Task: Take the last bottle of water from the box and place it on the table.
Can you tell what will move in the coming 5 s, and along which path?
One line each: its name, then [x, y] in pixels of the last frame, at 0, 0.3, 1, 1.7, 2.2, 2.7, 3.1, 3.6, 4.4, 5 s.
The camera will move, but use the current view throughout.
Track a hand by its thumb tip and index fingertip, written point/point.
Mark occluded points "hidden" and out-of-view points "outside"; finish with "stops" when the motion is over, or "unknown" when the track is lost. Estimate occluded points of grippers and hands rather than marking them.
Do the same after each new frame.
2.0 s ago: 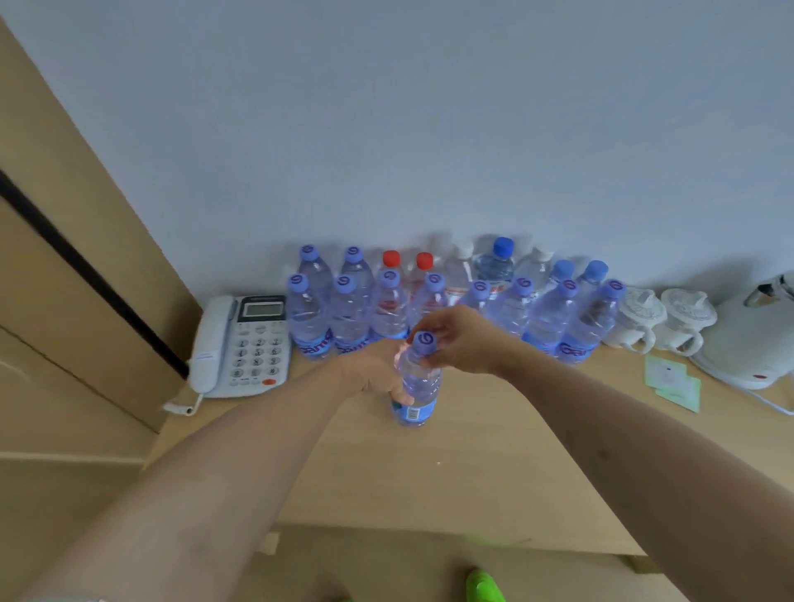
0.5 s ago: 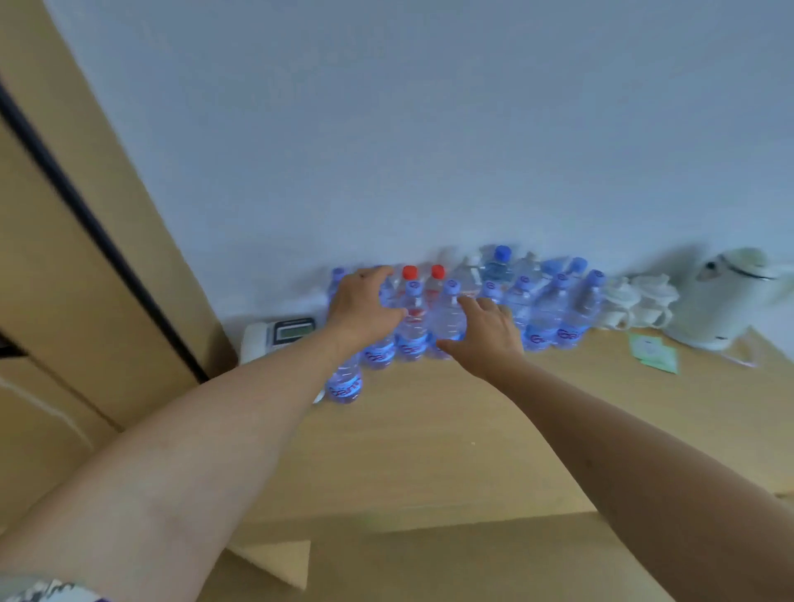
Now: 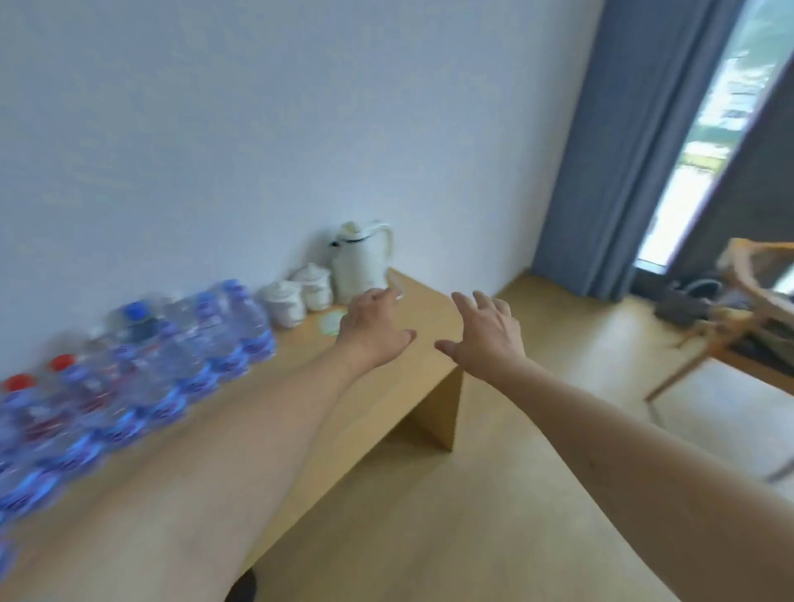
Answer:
left hand: [416, 332]/[396, 289] [663, 347]/[651, 301] outside outside outside outside outside outside outside outside
right hand: [434, 339]/[456, 293] [675, 358]/[716, 322] outside outside outside outside outside outside outside outside

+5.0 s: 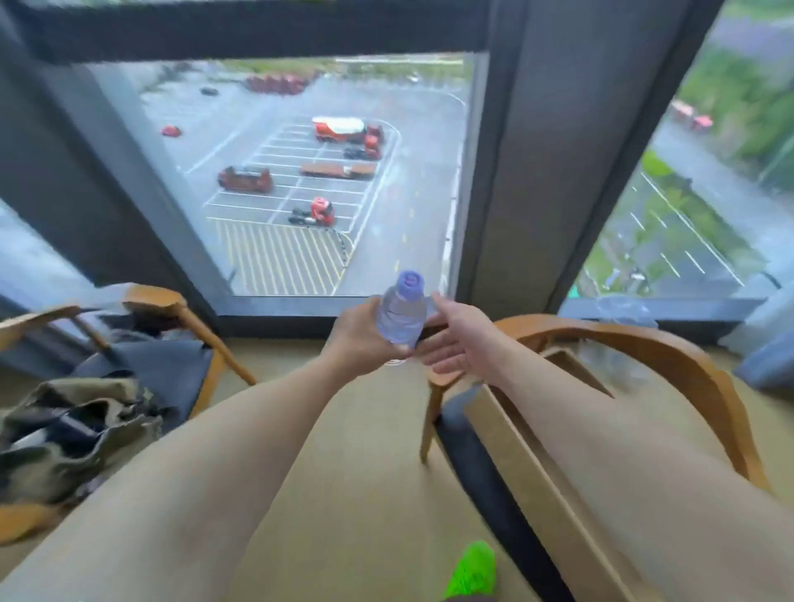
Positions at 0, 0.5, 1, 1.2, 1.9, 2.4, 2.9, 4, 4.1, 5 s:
clear water bottle with purple cap and label: [402, 317] outside hidden hidden hidden hidden hidden hidden hidden hidden
left hand: [413, 346]/[397, 320] outside unknown
right hand: [429, 292]/[420, 333] outside unknown

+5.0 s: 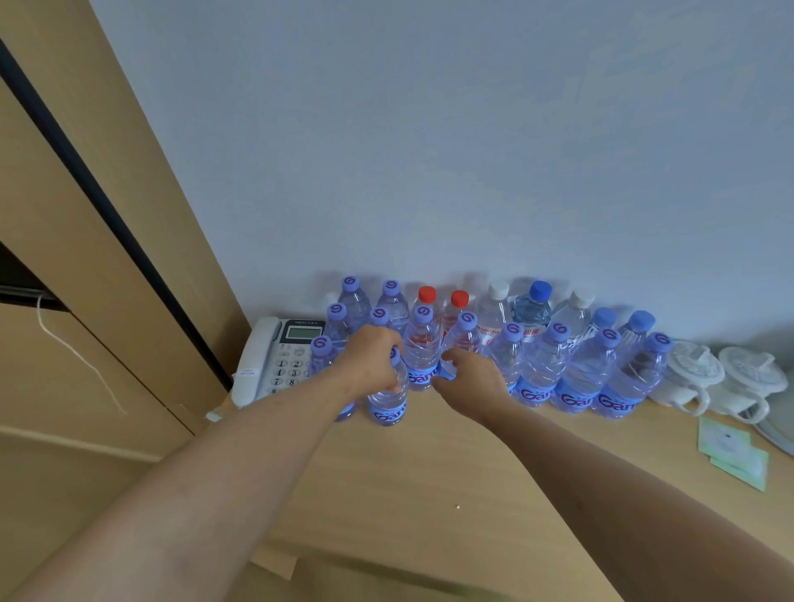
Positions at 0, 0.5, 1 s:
left hand: [393, 385]/[393, 363] [379, 388]/[389, 355] [370, 370]/[386, 351]
right hand: [439, 376]/[446, 368] [431, 371]/[439, 350] [430, 375]/[438, 356]

